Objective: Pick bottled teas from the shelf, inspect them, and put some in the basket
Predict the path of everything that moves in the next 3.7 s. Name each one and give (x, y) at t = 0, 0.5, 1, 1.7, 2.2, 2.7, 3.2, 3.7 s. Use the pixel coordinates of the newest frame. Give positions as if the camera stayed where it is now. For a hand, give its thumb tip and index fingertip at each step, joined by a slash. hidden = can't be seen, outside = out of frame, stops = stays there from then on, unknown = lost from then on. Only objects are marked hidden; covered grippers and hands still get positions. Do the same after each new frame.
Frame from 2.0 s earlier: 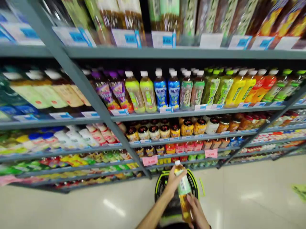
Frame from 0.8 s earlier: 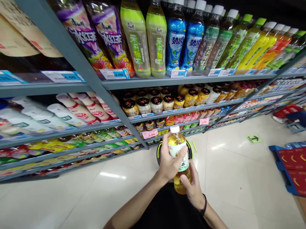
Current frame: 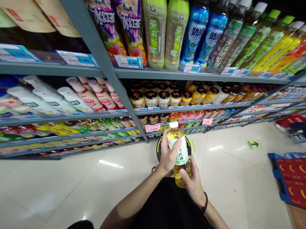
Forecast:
yellow tea bottle with pale green label: (179, 155) (164, 151) (188, 145) (229, 134) (231, 130) (201, 129) (219, 133) (234, 131)
left hand: (180, 138)/(175, 130) (146, 128)/(161, 124) (165, 127)/(176, 123) (224, 119)/(222, 118) (228, 121)/(220, 110) (199, 115)/(192, 108) (210, 117)/(206, 112) (226, 114)/(225, 112)
right hand: (180, 168)/(181, 160) (178, 164)/(165, 166) (200, 159)/(199, 141) (233, 147)/(232, 134) (235, 133)/(232, 149) (212, 148)/(201, 137) (233, 150)/(218, 146) (250, 148)/(231, 138)

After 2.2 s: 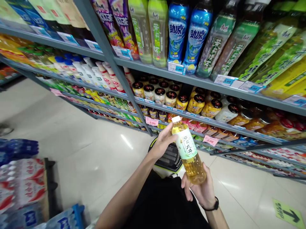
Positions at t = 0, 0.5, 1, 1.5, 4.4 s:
yellow tea bottle with pale green label: (188, 151) (154, 131) (167, 144) (190, 153) hidden
left hand: (178, 134)/(183, 120) (151, 114)/(155, 106) (159, 120)/(169, 117) (184, 127)/(193, 126) unknown
right hand: (201, 161)/(183, 176) (152, 158)/(157, 143) (170, 174)/(164, 161) (199, 187)/(192, 163) unknown

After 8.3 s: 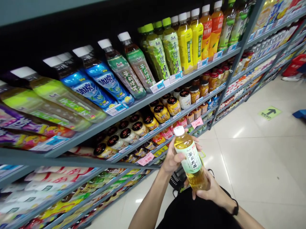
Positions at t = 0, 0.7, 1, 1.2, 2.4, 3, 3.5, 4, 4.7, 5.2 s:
yellow tea bottle with pale green label: (191, 160) (181, 161) (179, 160) (182, 156) (175, 158) (175, 161) (177, 158) (178, 161) (182, 162) (177, 161)
left hand: (185, 156)/(189, 133) (172, 155)/(169, 137) (174, 155)/(168, 137) (184, 155)/(170, 138) (161, 140)/(171, 138) (156, 142)/(161, 140) (154, 142)/(160, 139) (165, 141)/(168, 136) (171, 145)/(174, 145) (166, 145)/(170, 143)
right hand: (197, 196)/(191, 172) (193, 185)/(183, 173) (190, 184)/(179, 175) (185, 180)/(185, 161) (194, 174)/(182, 176) (192, 182)/(191, 161) (193, 184)/(195, 162) (200, 172)/(184, 179) (196, 176)/(194, 168) (194, 171)/(188, 166)

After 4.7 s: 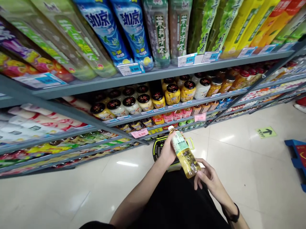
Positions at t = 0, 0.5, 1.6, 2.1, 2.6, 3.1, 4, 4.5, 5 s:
yellow tea bottle with pale green label: (184, 152) (179, 149) (190, 154) (184, 159) (181, 154) (185, 151) (183, 149) (182, 146) (172, 145)
left hand: (178, 132)/(179, 133) (172, 130)/(175, 129) (199, 150)/(193, 138) (186, 139)/(183, 131) (177, 135)/(178, 131) (177, 136)/(179, 129) (171, 128)/(177, 121) (178, 134)/(181, 140) (153, 121)/(163, 122)
right hand: (196, 170)/(192, 161) (195, 164)/(187, 157) (197, 162)/(188, 160) (194, 175)/(185, 173) (196, 166)/(185, 162) (196, 171)/(206, 160) (200, 161)/(193, 152) (206, 148)/(187, 141) (188, 165)/(193, 146)

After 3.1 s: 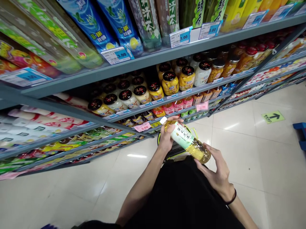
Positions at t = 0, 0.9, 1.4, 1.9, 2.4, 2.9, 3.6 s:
yellow tea bottle with pale green label: (185, 140) (183, 138) (183, 136) (172, 135) (169, 138) (180, 143) (180, 137)
left hand: (175, 125)/(178, 118) (168, 118)/(175, 110) (178, 124)/(182, 129) (149, 112)/(161, 112) (153, 119)/(164, 117) (170, 135)/(165, 146) (181, 138)/(178, 140)
right hand: (198, 159)/(207, 147) (201, 149)/(195, 141) (207, 136)/(187, 130) (189, 154)/(193, 134) (191, 161)/(183, 155) (197, 141)/(190, 141) (199, 167)/(197, 171)

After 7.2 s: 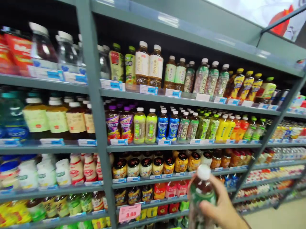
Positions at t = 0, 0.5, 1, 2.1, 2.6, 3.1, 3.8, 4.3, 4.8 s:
jasmine tea bottle with dark green label: (202, 202) (202, 228) (182, 220) outside hidden outside outside outside outside
right hand: (198, 208)/(195, 177) (220, 210)/(215, 193) (229, 223)/outside outside unknown

